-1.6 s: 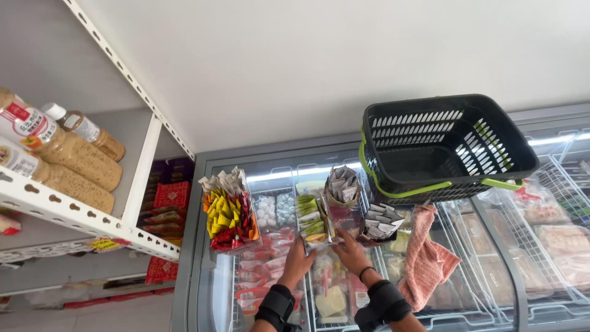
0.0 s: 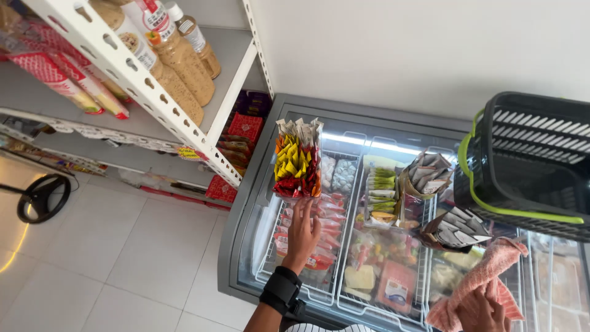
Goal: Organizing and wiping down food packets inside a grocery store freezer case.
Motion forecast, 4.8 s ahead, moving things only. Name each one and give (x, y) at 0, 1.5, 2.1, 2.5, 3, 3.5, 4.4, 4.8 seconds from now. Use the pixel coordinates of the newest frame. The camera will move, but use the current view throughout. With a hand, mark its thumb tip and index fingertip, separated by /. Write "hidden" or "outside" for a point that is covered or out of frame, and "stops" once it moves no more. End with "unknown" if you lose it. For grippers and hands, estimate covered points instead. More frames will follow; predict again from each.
pink cloth: (479, 284) (328, 239) (332, 221) (329, 223) (334, 220) (349, 225) (361, 239) (350, 225)
clear tray of colorful stick packets: (298, 161) (298, 161) (284, 178) (284, 174) (285, 168) stops
left hand: (316, 217)/(312, 198) (312, 224)/(312, 212) (304, 227)/(297, 220) (306, 223)/(302, 211) (301, 207)/(297, 199) (306, 205)/(296, 182) (340, 239)/(348, 221) (329, 224)/(328, 212)
right hand: (469, 329)/(467, 322) (336, 265)/(332, 251) (338, 248)/(340, 232) (323, 256)/(323, 233) (335, 247)/(334, 232) (355, 251)/(359, 235) (368, 257)/(370, 238) (356, 237)/(361, 221)

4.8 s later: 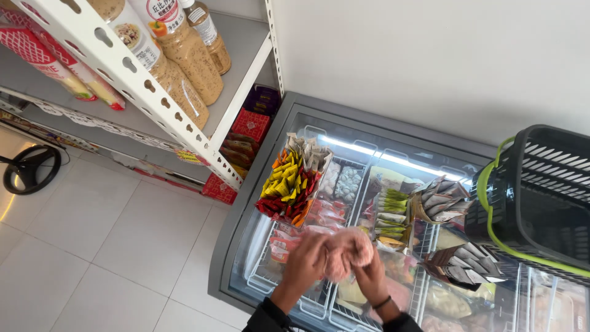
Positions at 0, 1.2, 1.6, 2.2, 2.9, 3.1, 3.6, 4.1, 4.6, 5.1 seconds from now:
pink cloth: (347, 252) (340, 239) (334, 242) (348, 251) (354, 277) (344, 271) (339, 253) (342, 257) (370, 284) (365, 276)
bunch of orange and red stick packets: (299, 215) hidden (298, 207) (324, 227) (345, 215) (349, 215) (351, 215) (351, 203) (349, 204) (339, 200)
left hand: (324, 248)/(326, 236) (303, 213)/(299, 211) (307, 204)/(303, 202) (332, 236)/(329, 227) (356, 192)/(350, 185) (362, 199)/(354, 194) (359, 190)/(355, 184) (333, 227)/(327, 207) (331, 234)/(335, 218) (309, 225)/(305, 211)
right hand: (352, 262)/(359, 245) (346, 262)/(356, 246) (340, 263)/(351, 246) (347, 270)/(357, 251) (351, 285)/(365, 273) (340, 289)/(347, 275) (329, 268)/(339, 252) (339, 277)/(348, 263) (370, 315)/(380, 291) (371, 310)/(372, 285)

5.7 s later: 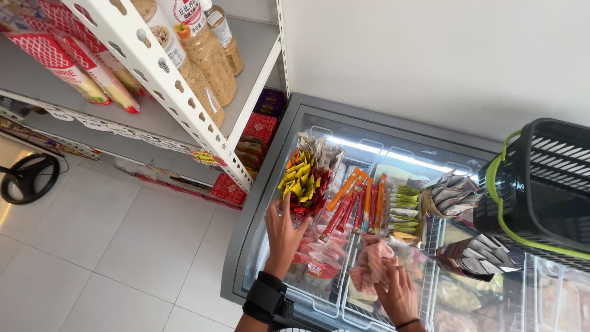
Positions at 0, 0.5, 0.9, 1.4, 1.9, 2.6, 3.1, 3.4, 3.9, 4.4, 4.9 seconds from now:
large bunch of red stick packets: (299, 209) (291, 209) (287, 207) (285, 207) (336, 210) (374, 181) (370, 180) (374, 182) stops
small bunch of red stick packets: hidden hidden hidden hidden hidden (312, 207) (312, 207) (313, 206) (315, 204) (318, 206) (342, 207)
left hand: (309, 219)/(287, 193) (305, 219)/(291, 202) (301, 222)/(286, 194) (299, 220)/(288, 202) (346, 231)/(334, 214) (373, 187)/(361, 171) (363, 203)/(362, 192) (327, 207)/(323, 188) (313, 224)/(309, 200) (311, 216)/(312, 203) (340, 216)/(341, 201)
right hand: (377, 284)/(386, 262) (320, 247)/(320, 231) (300, 236)/(308, 211) (298, 223)/(306, 210) (337, 238)/(341, 221) (358, 203)/(374, 189) (355, 208)/(370, 192) (343, 207)/(350, 193) (318, 209)/(322, 196) (315, 210)/(316, 200) (344, 221)/(349, 204)

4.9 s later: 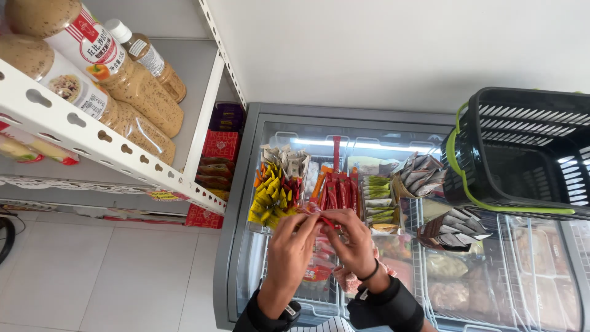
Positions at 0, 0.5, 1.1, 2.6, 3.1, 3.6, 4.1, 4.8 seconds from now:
small bunch of red stick packets: (319, 219) (338, 201) (335, 188) (327, 194) stops
yellow stick packet with green end: hidden hidden hidden (312, 233) (318, 217) (314, 215) (316, 211) (309, 209)
left hand: (319, 227)/(316, 212) (332, 206)/(331, 197) (331, 187)/(331, 173) (315, 269)/(317, 250) (316, 252)/(316, 236) (318, 254)/(314, 237) (321, 250)/(318, 239) (317, 255)/(314, 243)
right hand: (325, 230)/(326, 213) (345, 207)/(349, 199) (333, 197)/(341, 180) (318, 236)/(314, 227) (321, 251)/(321, 241) (323, 245)/(317, 227) (325, 244)/(321, 232) (319, 243)/(317, 232)

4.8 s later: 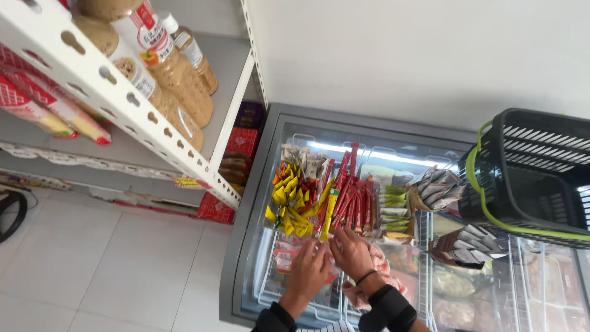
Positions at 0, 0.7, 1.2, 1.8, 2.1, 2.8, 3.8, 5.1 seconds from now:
bunch of yellow stick packets: (294, 221) (292, 221) (292, 221) (287, 225) (332, 216) (353, 198) (346, 202) (355, 193)
left hand: (327, 256)/(326, 243) (290, 239)/(294, 205) (288, 237)/(293, 219) (294, 246)/(294, 227) (336, 236)/(335, 222) (341, 223)/(347, 211) (329, 253)/(332, 233) (323, 250)/(323, 237)
right hand: (331, 243)/(330, 233) (294, 236)/(299, 221) (296, 236)/(300, 223) (299, 241)/(304, 231) (342, 241)/(348, 232) (347, 222)/(351, 215) (340, 235)/(345, 222) (317, 276)/(323, 254)

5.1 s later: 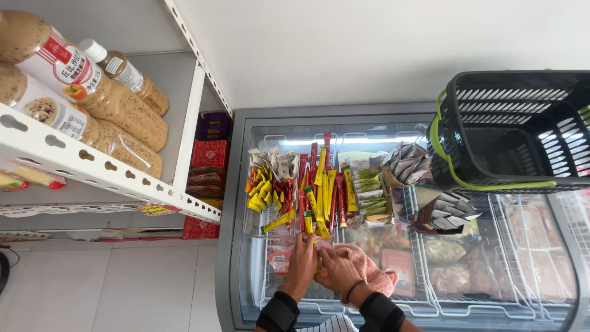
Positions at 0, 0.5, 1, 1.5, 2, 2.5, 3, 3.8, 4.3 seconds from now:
pink cloth: (367, 269) (367, 269) (367, 269) (367, 269) (367, 269) (367, 269) (356, 279) (313, 248) (330, 239)
yellow stick packet: (319, 263) (321, 261) (325, 255) (345, 231) (343, 200) (342, 203) (346, 212) stops
yellow stick packet: (278, 221) (278, 221) (278, 221) (278, 221) (278, 221) (278, 213) (274, 208) hidden hidden
left hand: (316, 246)/(313, 234) (318, 240)/(317, 228) (319, 224)/(316, 214) (317, 210)/(315, 194) (319, 216)/(315, 201) (288, 218)/(284, 211) (287, 217)/(282, 214) (335, 255)/(325, 225) (332, 230)/(326, 217)
right hand: (316, 274)/(317, 251) (319, 262)/(322, 249) (321, 263)/(328, 252) (346, 254)/(350, 247) (338, 212)/(341, 207) (337, 231)/(338, 223) (358, 296)/(348, 265) (331, 237)/(340, 203) (337, 238)/(339, 222)

